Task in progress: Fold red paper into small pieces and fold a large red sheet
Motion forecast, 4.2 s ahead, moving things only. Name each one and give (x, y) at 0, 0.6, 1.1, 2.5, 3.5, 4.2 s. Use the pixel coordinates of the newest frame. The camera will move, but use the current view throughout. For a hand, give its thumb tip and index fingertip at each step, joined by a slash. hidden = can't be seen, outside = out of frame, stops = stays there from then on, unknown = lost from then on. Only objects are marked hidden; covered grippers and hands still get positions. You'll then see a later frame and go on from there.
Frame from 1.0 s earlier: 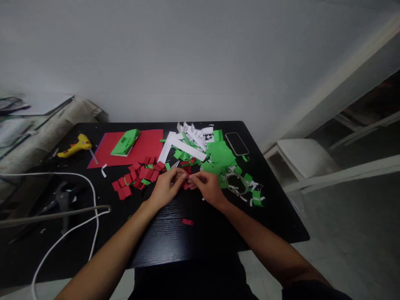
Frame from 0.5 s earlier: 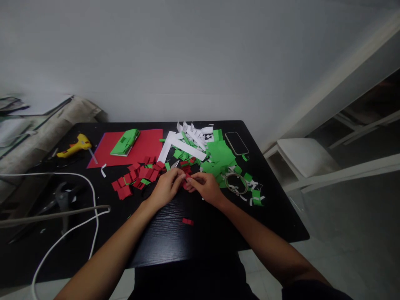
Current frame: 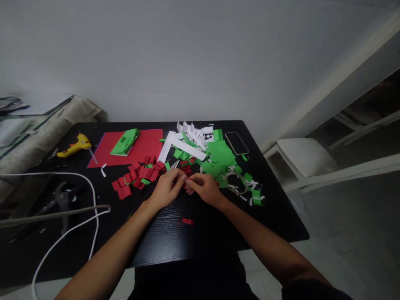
right hand: (184, 181)/(185, 183) (184, 181)/(186, 184) (184, 181)/(185, 185) (186, 181)/(188, 173) (187, 179)/(188, 172) (188, 178)/(191, 171)

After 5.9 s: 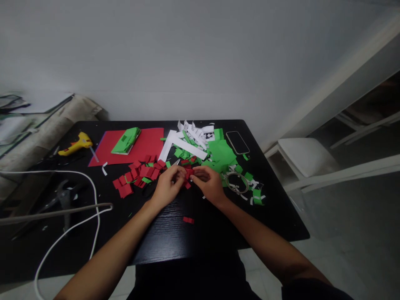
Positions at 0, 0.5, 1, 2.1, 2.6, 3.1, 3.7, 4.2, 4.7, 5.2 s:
right hand: (190, 176)/(192, 170) (189, 178)/(189, 172) (190, 177)/(190, 171) (198, 175)/(190, 174) (195, 175)/(190, 174) (191, 175)/(194, 171) (190, 176)/(195, 173) (189, 178)/(196, 173) (191, 175)/(195, 172) (188, 179)/(194, 171)

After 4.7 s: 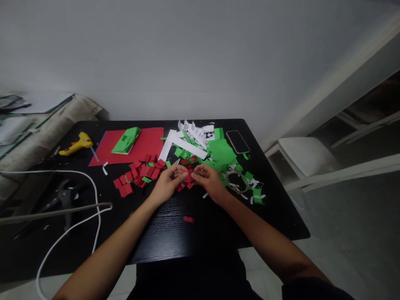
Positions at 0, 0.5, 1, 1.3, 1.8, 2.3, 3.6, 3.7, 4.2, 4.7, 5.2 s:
right hand: (191, 174)/(195, 172) (188, 178)/(194, 171) (187, 182)/(193, 173) (189, 178)/(196, 169) (190, 175)/(196, 167) (190, 176)/(195, 169) (190, 175)/(190, 174) stops

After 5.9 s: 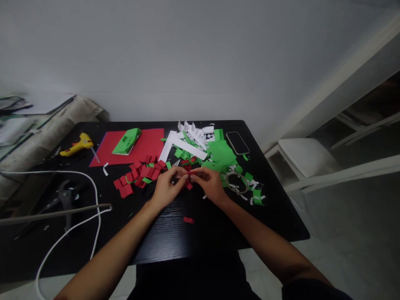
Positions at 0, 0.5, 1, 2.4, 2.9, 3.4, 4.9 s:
left hand: (188, 176)/(187, 174) (188, 175)/(186, 175) (189, 175)/(188, 174) (194, 183)/(192, 172) (191, 181)/(191, 172) (193, 186)/(193, 174) (193, 187)/(195, 177)
right hand: (189, 177)/(190, 173) (192, 174)/(196, 169) (191, 175)/(191, 173) (191, 175)/(194, 171) (190, 176)/(195, 172) (190, 177)/(195, 170) (186, 183)/(187, 181)

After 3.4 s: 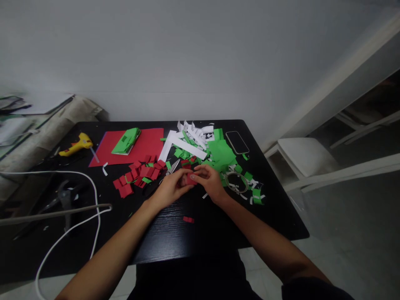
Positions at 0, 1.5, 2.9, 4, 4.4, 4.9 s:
left hand: (192, 186)/(193, 174) (193, 186)/(195, 177) (165, 163)/(156, 153) (152, 171)/(149, 161) (145, 174)/(141, 164) (177, 198)/(169, 210)
right hand: (190, 176)/(195, 169) (186, 183)/(187, 181) (196, 165)/(193, 169) (193, 167)/(195, 178) (194, 169)/(193, 177) (180, 183)/(164, 192)

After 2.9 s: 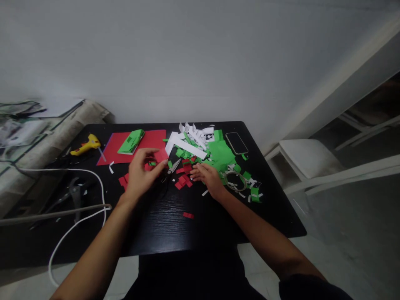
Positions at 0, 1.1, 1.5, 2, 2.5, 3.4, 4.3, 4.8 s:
left hand: (166, 161)/(158, 152) (155, 170)/(152, 160) (148, 172)/(145, 163) (177, 193)/(170, 205) (144, 153)/(145, 150) (148, 152)/(144, 146) (137, 143)/(132, 144) (148, 152)/(148, 152)
right hand: (196, 163)/(193, 168) (193, 166)/(195, 176) (194, 167)/(193, 175) (180, 180)/(166, 188) (207, 188)/(183, 208) (197, 213)/(190, 218) (193, 222)/(190, 222) (229, 148)/(227, 150)

